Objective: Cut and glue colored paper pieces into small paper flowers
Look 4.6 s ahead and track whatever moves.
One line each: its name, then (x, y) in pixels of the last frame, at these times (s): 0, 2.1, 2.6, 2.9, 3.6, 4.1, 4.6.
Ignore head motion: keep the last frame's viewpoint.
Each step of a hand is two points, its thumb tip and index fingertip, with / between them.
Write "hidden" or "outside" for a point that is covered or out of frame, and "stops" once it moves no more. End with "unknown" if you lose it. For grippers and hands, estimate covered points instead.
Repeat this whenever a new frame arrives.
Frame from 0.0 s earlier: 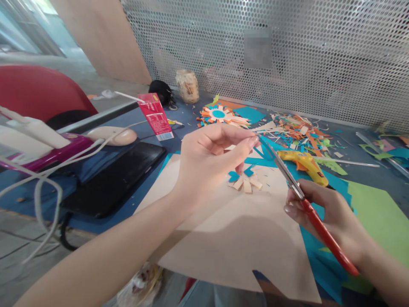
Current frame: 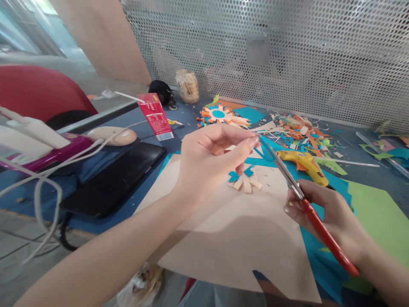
thin blue paper strips: (259, 141) (260, 140) (260, 138) (261, 138) (260, 138) (270, 150) (264, 152)
left hand: (256, 141)/(257, 141) (256, 142)/(258, 141) (257, 141)/(258, 138) (258, 141)/(259, 137) (258, 135)/(257, 126) (273, 155)/(265, 127) (270, 158)/(260, 125)
right hand: (284, 204)/(297, 209) (284, 204)/(300, 214) (282, 202)/(302, 213) (283, 206)/(308, 215) (284, 203)/(311, 216) (285, 203)/(308, 215) (282, 200)/(313, 215)

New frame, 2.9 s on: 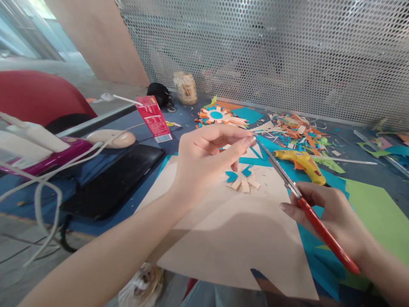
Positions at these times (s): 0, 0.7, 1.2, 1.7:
thin blue paper strips: (256, 138) (255, 138) (265, 150) (260, 151)
left hand: (253, 141)/(254, 137) (252, 135)/(252, 127) (268, 155)/(260, 127) (265, 158)/(256, 125)

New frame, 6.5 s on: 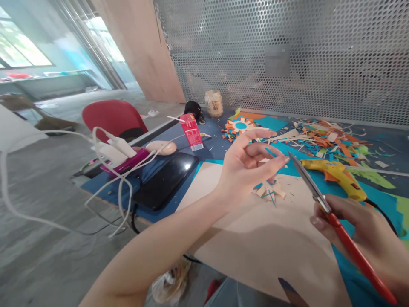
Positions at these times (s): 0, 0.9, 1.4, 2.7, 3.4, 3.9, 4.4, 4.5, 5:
red and yellow scissors: hidden (382, 201) (380, 193) (335, 184) (358, 181) (357, 174) (352, 175) (352, 177) (355, 177)
thin blue paper strips: (272, 154) (303, 186) (307, 192) (305, 186) hidden hidden hidden hidden hidden
small cream and blue paper flower: (268, 190) (268, 190) (268, 190) (268, 190) (279, 189) (245, 186) hidden hidden hidden
blue paper offcut: hidden (278, 174) hidden (273, 180) (300, 210) (300, 210) (300, 210) (300, 210) (279, 208)
left hand: (286, 161)/(273, 137) (314, 193)/(296, 175) (305, 178)/(289, 161) (272, 189)/(269, 174) (289, 175)/(285, 151) (259, 174)/(252, 164) (295, 202)/(302, 178) (292, 205)/(302, 183) (286, 215)/(299, 203)

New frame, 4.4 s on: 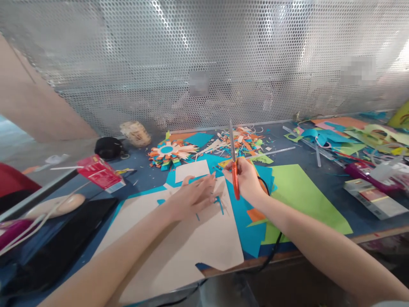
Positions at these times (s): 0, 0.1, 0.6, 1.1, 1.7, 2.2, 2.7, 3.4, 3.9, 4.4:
red and yellow scissors: (235, 165) (234, 166) (233, 166) (232, 167) (231, 167) (225, 174) (236, 166) (236, 177) (222, 196) (221, 197)
thin blue paper strips: hidden hidden hidden hidden hidden hidden hidden (208, 186) (208, 202) (207, 209)
blue paper offcut: (219, 203) (219, 203) (203, 209) (207, 200) (209, 200) hidden hidden hidden hidden hidden
small cream paper rectangle: (192, 171) (192, 171) (192, 171) (192, 171) (192, 171) (192, 171) (194, 169) (190, 162) stops
left hand: (214, 198)/(219, 177) (212, 201)/(219, 181) (206, 212)/(217, 198) (205, 201)/(212, 184) (206, 194)/(208, 179) (213, 136)/(209, 131) (192, 168)/(196, 165) (164, 185)/(165, 183) (166, 204)/(167, 195) (171, 196)/(172, 191)
right hand: (225, 171)/(231, 169) (223, 172)/(230, 170) (220, 173)/(230, 170) (220, 174)/(229, 171) (220, 175)/(231, 173) (214, 182)/(227, 180) (221, 175)/(228, 173) (217, 191)/(218, 189) (222, 203)/(220, 200) (217, 201)/(220, 200)

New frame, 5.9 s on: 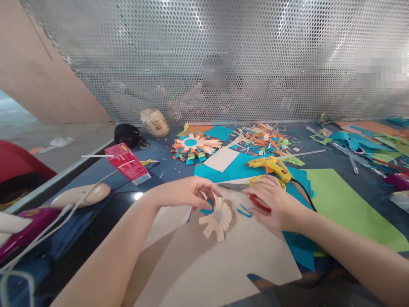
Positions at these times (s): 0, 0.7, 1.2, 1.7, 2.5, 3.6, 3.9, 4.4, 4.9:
thin blue paper strips: (245, 211) (244, 219) (245, 219) (247, 219) (249, 216) stops
small cream and blue paper flower: (218, 217) (220, 216) (222, 212) (221, 215) (227, 195) (248, 202) (256, 187) (237, 178) (239, 182)
left hand: (214, 208)/(223, 200) (212, 211)/(226, 196) (215, 208)/(226, 194) (212, 208)/(227, 193) (219, 189)/(220, 180) (243, 198)/(239, 190) (247, 202)/(244, 186) (234, 183)/(228, 186) (228, 184)/(234, 182)
right hand: (250, 208)/(244, 195) (248, 218)/(237, 216) (252, 219)/(236, 215) (253, 216)/(237, 212) (253, 220)/(239, 203) (253, 208)/(256, 203) (260, 189)/(269, 194) (272, 167)/(274, 162) (266, 171)/(275, 168)

